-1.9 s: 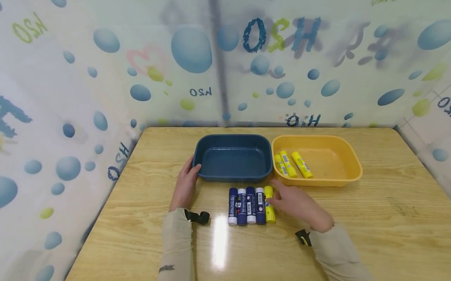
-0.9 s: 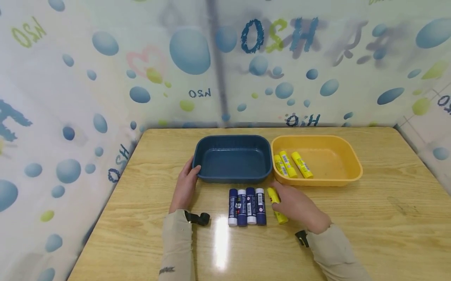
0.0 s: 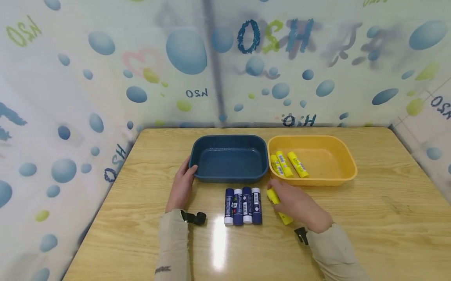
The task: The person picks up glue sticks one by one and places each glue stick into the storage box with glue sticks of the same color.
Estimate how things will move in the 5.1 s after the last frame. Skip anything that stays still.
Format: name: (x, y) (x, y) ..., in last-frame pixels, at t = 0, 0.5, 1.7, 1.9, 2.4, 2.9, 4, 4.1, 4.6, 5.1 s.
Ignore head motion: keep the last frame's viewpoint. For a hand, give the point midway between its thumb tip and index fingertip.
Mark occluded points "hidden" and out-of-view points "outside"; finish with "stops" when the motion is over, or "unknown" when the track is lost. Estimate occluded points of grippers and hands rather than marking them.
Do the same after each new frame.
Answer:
yellow glue stick: (279, 207) (278, 200) (304, 163) (309, 155) (309, 148) (306, 153) (303, 163) (303, 163) (302, 165) (302, 167)
right hand: (267, 198) (267, 192) (298, 154) (304, 147) (301, 141) (297, 146) (295, 153) (294, 153) (293, 157) (296, 157)

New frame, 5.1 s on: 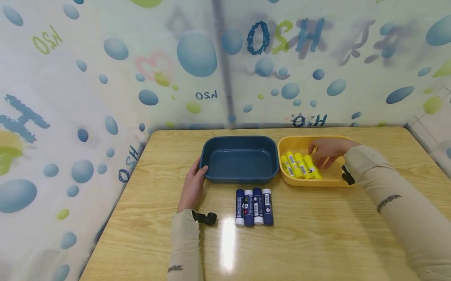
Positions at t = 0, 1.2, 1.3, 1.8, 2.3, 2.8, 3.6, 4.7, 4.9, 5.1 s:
left hand: (200, 160) (200, 160) (200, 160) (200, 161) (200, 160) (201, 161) (201, 160) (194, 156) (184, 160) (193, 170)
right hand: (307, 158) (294, 154) (294, 154) (301, 162) (332, 153) (371, 145) (367, 156) (360, 160) stops

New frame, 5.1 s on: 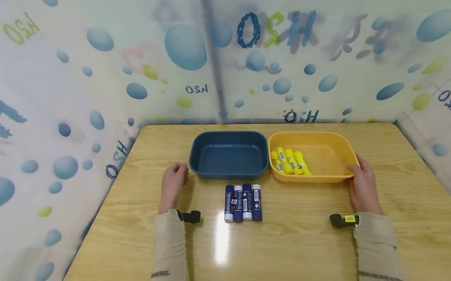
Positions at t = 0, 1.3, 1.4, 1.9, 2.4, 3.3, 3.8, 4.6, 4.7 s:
dark blue glue stick: (229, 203) (230, 203) (230, 203) (227, 204) (226, 203) (226, 170) (221, 148) (209, 149) (208, 149)
left hand: (182, 166) (230, 188) (231, 188) (231, 193) (228, 191) (220, 173) (214, 152) (201, 144) (201, 147)

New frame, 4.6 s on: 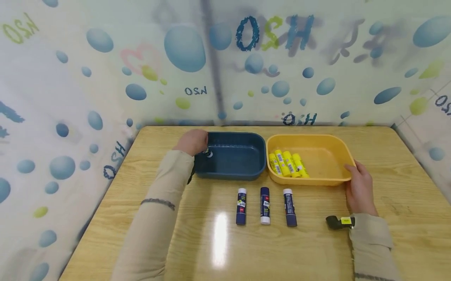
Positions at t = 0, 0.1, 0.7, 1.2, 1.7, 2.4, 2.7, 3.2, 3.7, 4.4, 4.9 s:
dark blue glue stick: (241, 206) (241, 206) (241, 206) (241, 206) (241, 206) (241, 206) (241, 206) (241, 206) (242, 206) (240, 207) (239, 191)
left hand: (199, 146) (199, 149) (206, 161) (205, 160) (226, 162) (249, 185) (248, 190) (244, 196) (244, 200) (243, 200) (242, 185)

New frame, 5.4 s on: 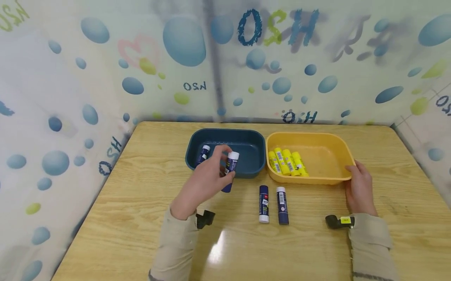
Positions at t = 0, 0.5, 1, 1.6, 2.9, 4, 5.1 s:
dark blue glue stick: (230, 172) (222, 155) (217, 143) (213, 143) (212, 153) (211, 155) (212, 158)
left hand: (229, 163) (220, 145) (216, 134) (216, 135) (214, 143) (215, 150) (227, 149)

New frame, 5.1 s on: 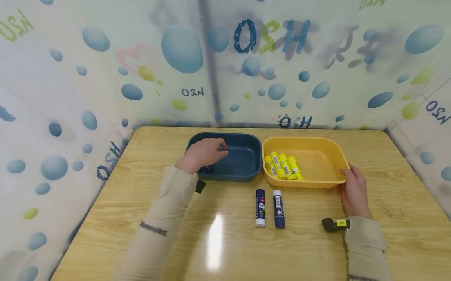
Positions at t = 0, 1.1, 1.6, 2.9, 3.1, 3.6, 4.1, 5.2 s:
dark blue glue stick: (260, 208) (260, 208) (260, 208) (253, 207) (251, 206) (245, 205) (246, 203) (255, 175)
left hand: (224, 153) (246, 172) (254, 184) (257, 197) (255, 196) (250, 195) (250, 197) (248, 178)

